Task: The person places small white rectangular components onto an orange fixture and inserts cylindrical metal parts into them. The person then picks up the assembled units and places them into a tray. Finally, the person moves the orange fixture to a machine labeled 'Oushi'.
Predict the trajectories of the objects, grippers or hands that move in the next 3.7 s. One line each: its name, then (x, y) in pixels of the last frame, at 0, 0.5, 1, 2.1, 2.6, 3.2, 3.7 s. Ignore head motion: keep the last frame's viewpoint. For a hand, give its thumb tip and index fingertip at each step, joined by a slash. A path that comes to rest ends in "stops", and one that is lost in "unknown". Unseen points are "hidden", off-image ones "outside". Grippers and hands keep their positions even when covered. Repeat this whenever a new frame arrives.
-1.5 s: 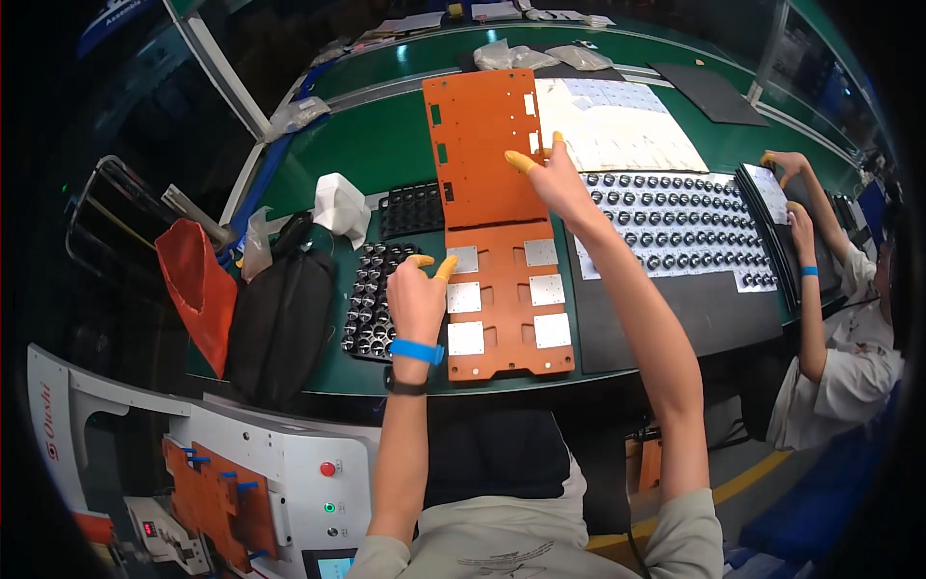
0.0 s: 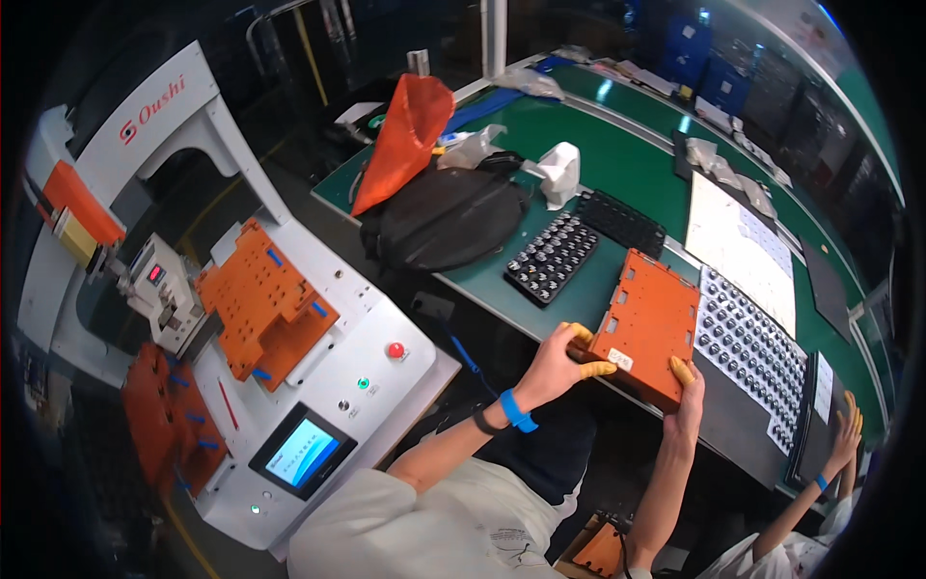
orange hinged fixture: (647, 327) (525, 279) (216, 294) (230, 281) (234, 282) (241, 284) (244, 290)
left hand: (612, 371)/(595, 346) (415, 355)/(460, 318) (193, 372)/(195, 341) (203, 312)/(241, 305) (206, 324)/(248, 315) (224, 337)/(247, 316) (175, 465)/(169, 445)
right hand: (679, 359)/(674, 348) (597, 400)/(620, 319) (639, 439)/(571, 396) (585, 403)/(523, 391) (588, 405)/(529, 394) (493, 407)/(468, 393) (384, 413)/(365, 389)

